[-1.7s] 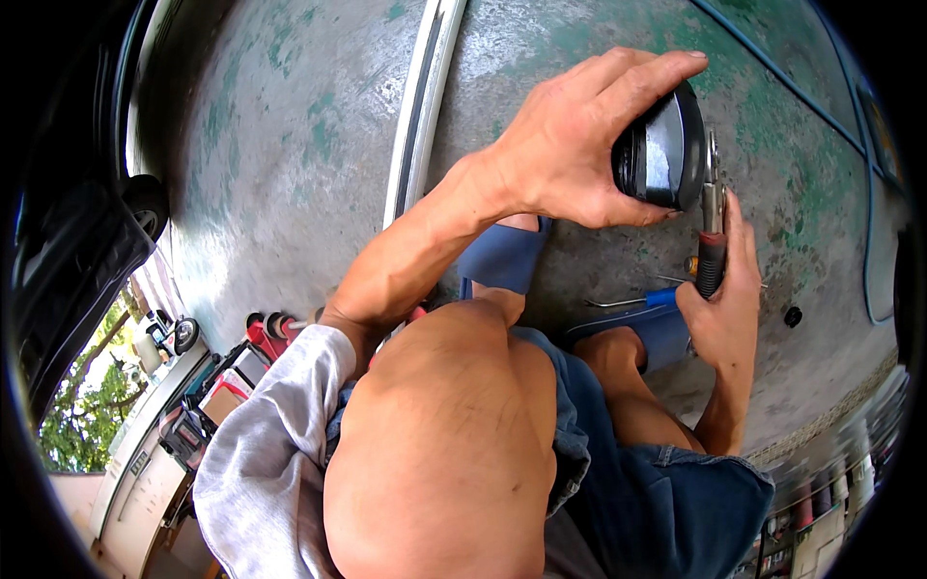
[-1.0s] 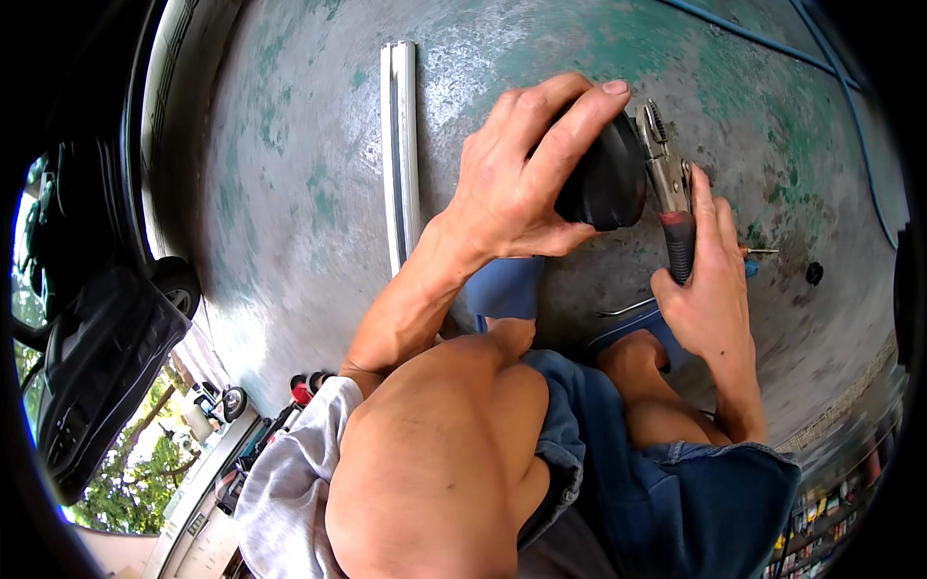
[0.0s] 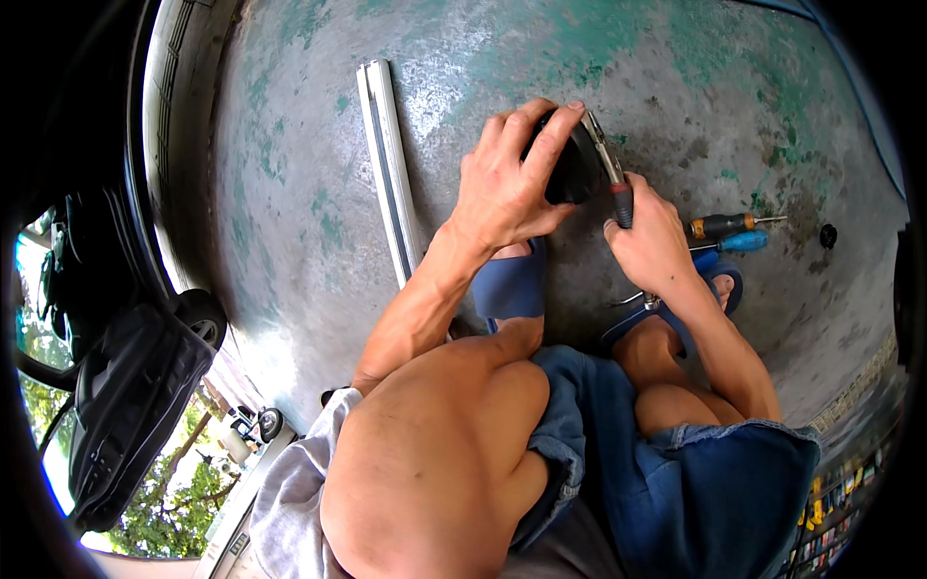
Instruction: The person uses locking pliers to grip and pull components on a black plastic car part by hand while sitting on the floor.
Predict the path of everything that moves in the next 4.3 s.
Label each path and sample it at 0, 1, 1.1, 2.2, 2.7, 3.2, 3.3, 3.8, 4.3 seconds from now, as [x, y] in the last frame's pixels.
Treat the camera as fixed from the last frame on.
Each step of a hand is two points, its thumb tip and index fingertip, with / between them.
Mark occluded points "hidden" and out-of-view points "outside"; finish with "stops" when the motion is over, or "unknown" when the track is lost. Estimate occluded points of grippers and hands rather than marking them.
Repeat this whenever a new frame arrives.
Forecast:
black plastic car part: [571, 165] [540, 136] [541, 135] [520, 111] [526, 111] [524, 123] [520, 126] [520, 128] [529, 123]
locking pliers with red and black handle: [620, 188] [585, 176] [586, 177] [575, 167] [586, 165] [721, 127] [730, 118] [610, 194] [599, 175]
left hand: [567, 195]/[583, 109] [571, 147]/[521, 79] [572, 141]/[522, 80] [542, 117]/[499, 74] [551, 118]/[508, 76] [540, 102]/[515, 76] [535, 98]/[516, 74] [539, 99]/[518, 76] [545, 98]/[523, 75]
right hand: [616, 221]/[626, 180] [590, 203]/[602, 189] [589, 203]/[602, 189] [578, 194]/[593, 189] [576, 196]/[586, 201] [775, 161]/[665, 99] [779, 214]/[663, 109] [610, 240]/[597, 216] [604, 222]/[596, 202]

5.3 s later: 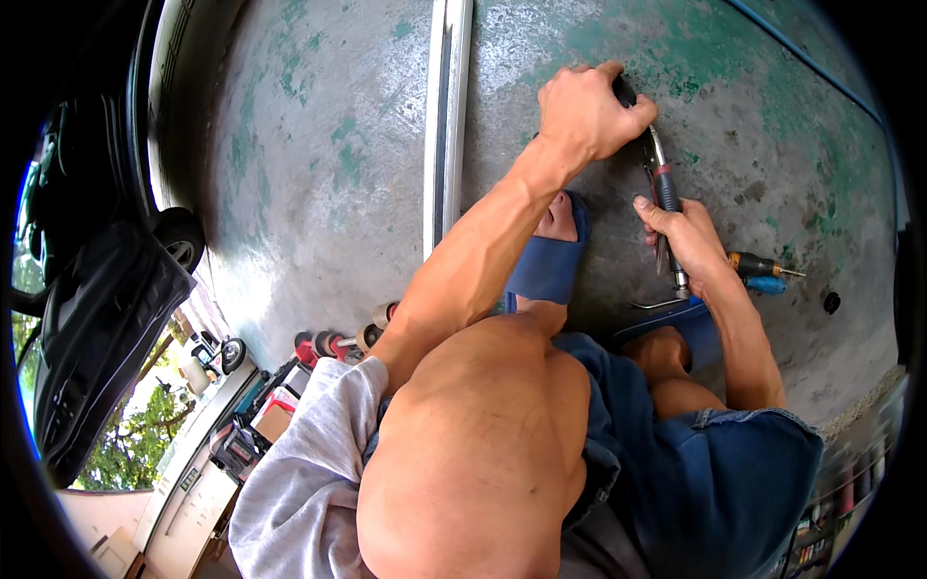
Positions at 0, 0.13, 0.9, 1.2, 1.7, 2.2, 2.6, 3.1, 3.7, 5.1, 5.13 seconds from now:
black plastic car part: [623, 96] [624, 95] [624, 97] [623, 101] [613, 111] [603, 121] [603, 130] [608, 136] [605, 139] [612, 37] [612, 33]
locking pliers with red and black handle: [663, 191] [663, 193] [664, 190] [661, 192] [656, 199] [633, 208] [632, 212] [630, 207] [627, 200] [626, 131] [623, 125]
left hand: [645, 105]/[614, 74] [646, 106]/[615, 74] [642, 104]/[613, 72] [640, 109]/[611, 77] [639, 100]/[612, 88] [608, 112]/[602, 98] [611, 123]/[607, 106] [610, 126]/[609, 110] [607, 128]/[610, 110] [636, 28]/[605, 36] [632, 21]/[602, 31]
right hand: [636, 200]/[649, 222] [636, 199]/[649, 221] [657, 251]/[658, 237] [651, 253]/[650, 242] [657, 258]/[658, 240] [644, 260]/[644, 244] [644, 262]/[642, 245] [599, 353]/[593, 333] [609, 344]/[595, 326] [604, 173]/[609, 177] [601, 166]/[606, 171]

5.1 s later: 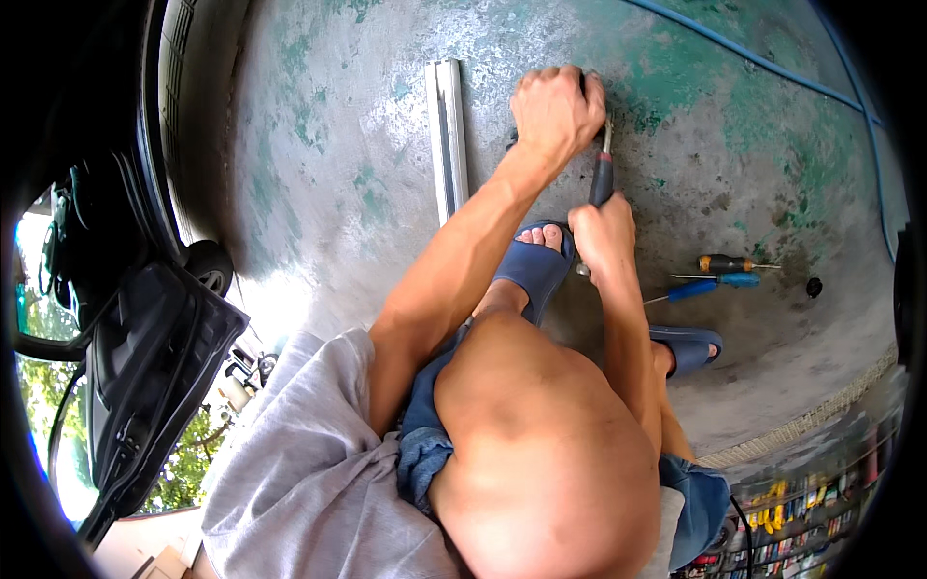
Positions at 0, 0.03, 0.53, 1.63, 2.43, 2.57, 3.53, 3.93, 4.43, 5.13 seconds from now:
black plastic car part: [585, 87] [585, 83] [581, 106] [591, 114] [585, 120] [584, 116] [586, 116] [581, 90] [590, 50] [503, 121]
locking pliers with red and black handle: [603, 171] [599, 166] [589, 148] [599, 169] [592, 173] [590, 173] [595, 177] [589, 141] [610, 140] [622, 127]
left hand: [605, 78]/[580, 84] [601, 71]/[577, 79] [580, 52]/[567, 71] [588, 70]/[577, 80] [582, 81]/[573, 89] [579, 75]/[572, 84] [574, 72]/[566, 81] [582, 55]/[570, 64] [602, 51]/[579, 42] [515, 154]/[531, 72]
right hand: [584, 212]/[591, 209] [581, 207]/[588, 205] [560, 189]/[569, 191] [565, 219]/[574, 214] [560, 216]/[575, 202] [560, 216]/[575, 201] [558, 216]/[571, 193] [571, 181]/[581, 172] [588, 185]/[589, 156] [638, 184]/[630, 113]

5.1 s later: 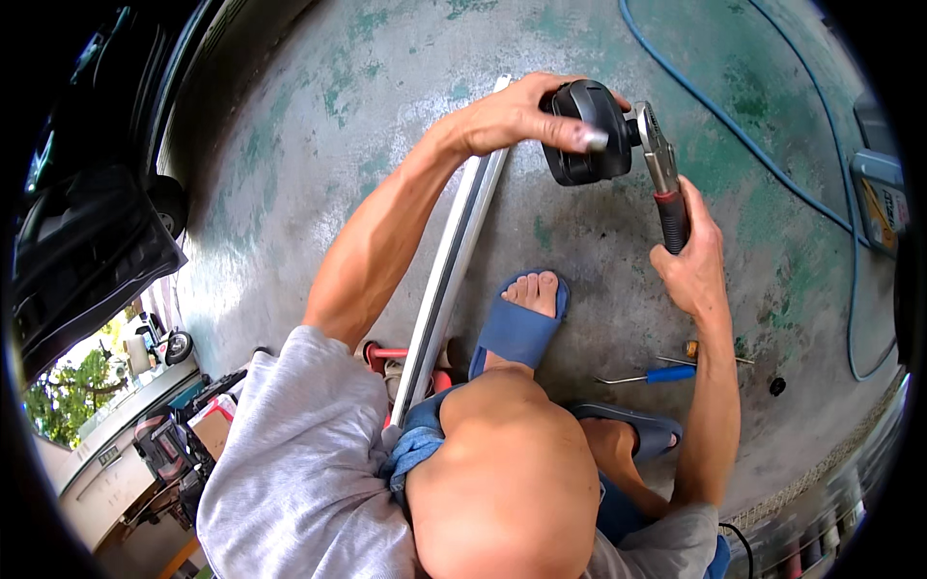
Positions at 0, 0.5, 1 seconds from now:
black plastic car part: [587, 132] [581, 136] [535, 170]
locking pliers with red and black handle: [665, 188] [669, 209] [630, 215]
left hand: [602, 156]/[618, 106] [604, 217]/[568, 46] [501, 248]/[533, 97]
right hand: [665, 244]/[675, 178] [664, 265]/[688, 190] [640, 267]/[663, 188]

